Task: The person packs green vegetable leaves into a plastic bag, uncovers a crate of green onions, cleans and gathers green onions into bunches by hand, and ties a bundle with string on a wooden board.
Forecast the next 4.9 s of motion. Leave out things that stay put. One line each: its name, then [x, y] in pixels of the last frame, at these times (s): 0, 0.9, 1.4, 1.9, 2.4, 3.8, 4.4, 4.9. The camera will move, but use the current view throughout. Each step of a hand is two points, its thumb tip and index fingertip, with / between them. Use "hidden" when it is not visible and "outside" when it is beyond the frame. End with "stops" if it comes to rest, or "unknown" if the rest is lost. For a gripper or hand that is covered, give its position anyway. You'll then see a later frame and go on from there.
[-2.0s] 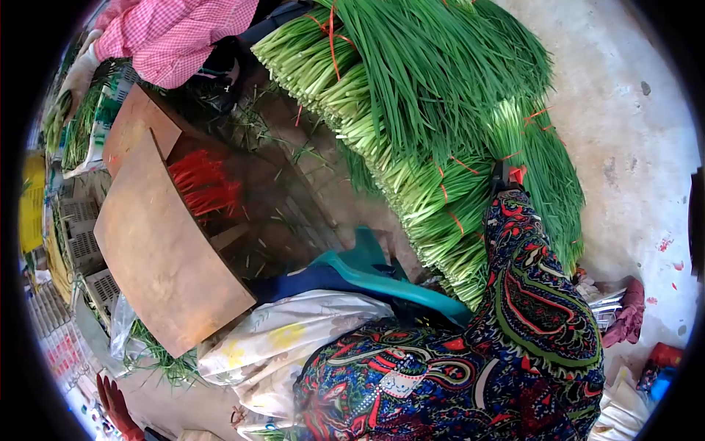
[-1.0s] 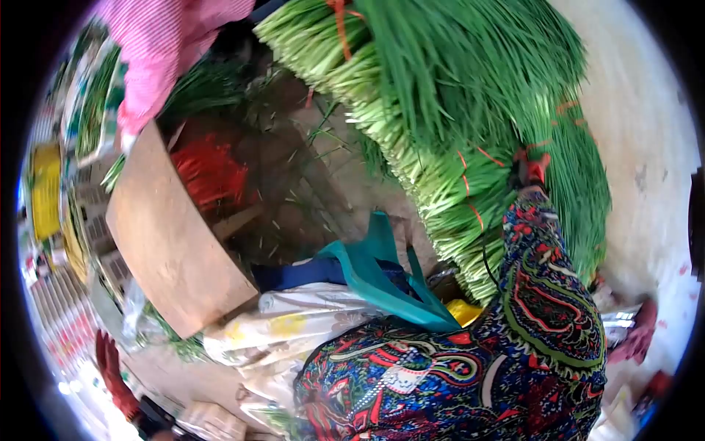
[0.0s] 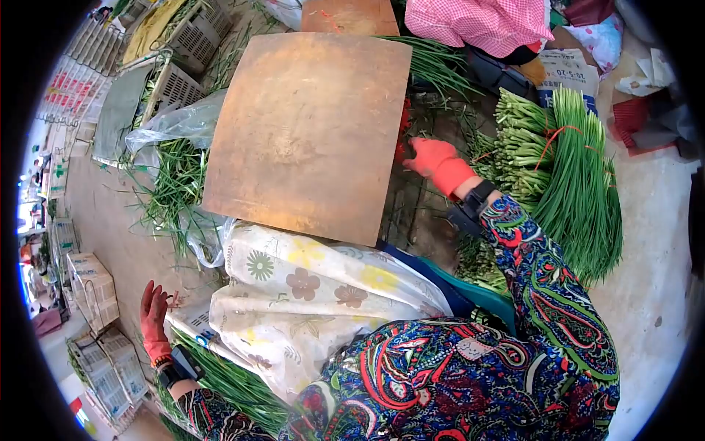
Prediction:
red string: hidden [476, 123] [295, 141] [248, 160] stops
loose bunch of green onions: hidden hidden hidden hidden [203, 382] [188, 350] [180, 396] [175, 389]
left hand: [155, 296]/[152, 282] [162, 319]/[160, 308] [187, 373]/[181, 363] [223, 412]/[218, 404] [216, 405]/[209, 399] [186, 348]/[176, 353] [199, 386]/[193, 385] [181, 395]/[177, 383]
right hand: [407, 158]/[412, 144] [496, 120]/[497, 119] [298, 93]/[281, 93] [205, 273]/[192, 265] [191, 356]/[193, 352] [171, 318]/[176, 317] [166, 400]/[158, 394] [167, 387]/[153, 372]

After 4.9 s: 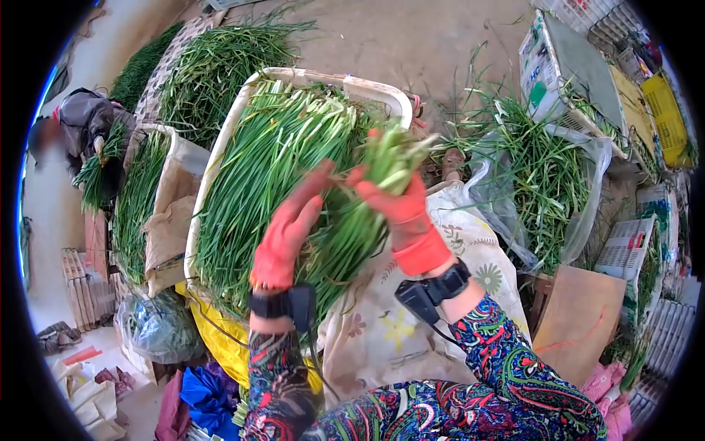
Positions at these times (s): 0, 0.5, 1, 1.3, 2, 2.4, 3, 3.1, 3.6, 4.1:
loose bunch of green onions: [361, 215] [640, 212] [460, 388] [467, 355] [448, 326] [521, 319] [428, 290] [412, 293] [396, 287] [400, 278]
left hand: [329, 212]/[334, 183] [225, 258]/[240, 221] [423, 402]/[452, 379] [460, 383]/[470, 364] [449, 325]/[459, 309] [513, 357]/[511, 247] [371, 368]/[379, 341] [360, 362]/[365, 336] [352, 352]/[353, 330] [357, 350]/[355, 328]

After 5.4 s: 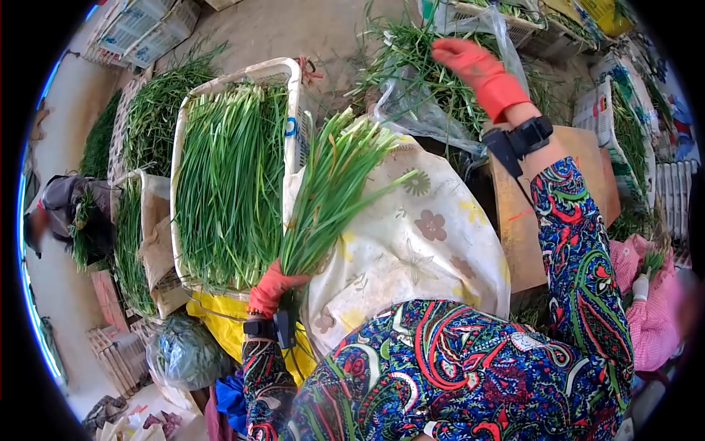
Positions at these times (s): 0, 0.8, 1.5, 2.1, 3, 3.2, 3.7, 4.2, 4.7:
right hand: [431, 62]/[423, 56] [493, 18]/[487, 14] [373, 140]/[374, 137] [358, 159]/[369, 144] [398, 119]/[393, 116] [481, 39]/[486, 40] [468, 72]/[464, 70] [387, 114]/[372, 118] [368, 131]/[365, 137]

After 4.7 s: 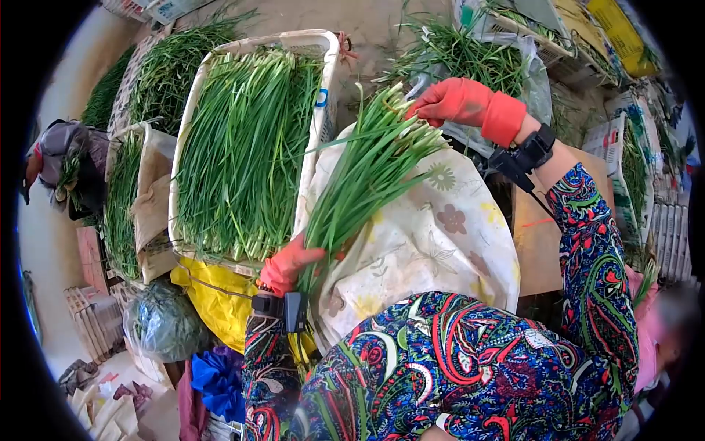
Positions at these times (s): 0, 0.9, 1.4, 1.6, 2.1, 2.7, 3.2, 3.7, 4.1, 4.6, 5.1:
loose bunch of green onions: [355, 179] [364, 187] [366, 186] [367, 185] [364, 189] [367, 191] [367, 192] [374, 194] [377, 190] [377, 206] [367, 188]
left hand: [324, 249]/[334, 234] [330, 259]/[321, 226] [329, 257]/[324, 233] [329, 258]/[324, 236] [323, 255]/[311, 223] [325, 258]/[318, 225] [326, 258]/[315, 222] [327, 256]/[319, 216] [329, 255]/[321, 218] [317, 257]/[329, 218] [328, 259]/[323, 229]
right hand: [418, 114]/[412, 119] [425, 98]/[424, 99] [426, 127]/[415, 122] [419, 117]/[418, 112] [492, 70]/[483, 57] [413, 82]/[408, 78] [428, 109]/[407, 92] [389, 97]/[388, 95] [423, 62]/[422, 62] [386, 147]/[392, 119] [415, 49]/[399, 51]

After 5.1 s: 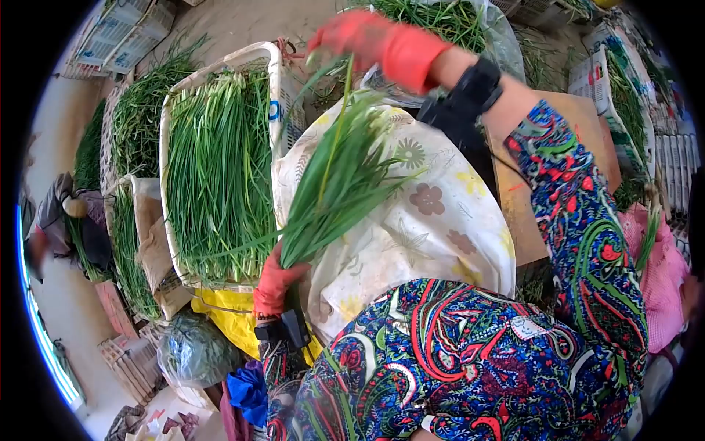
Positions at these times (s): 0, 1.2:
loose bunch of green onions: [331, 190] [314, 187]
left hand: [307, 267]/[298, 239] [309, 272]/[301, 255]
right hand: [320, 42]/[308, 49] [365, 115]/[372, 112]

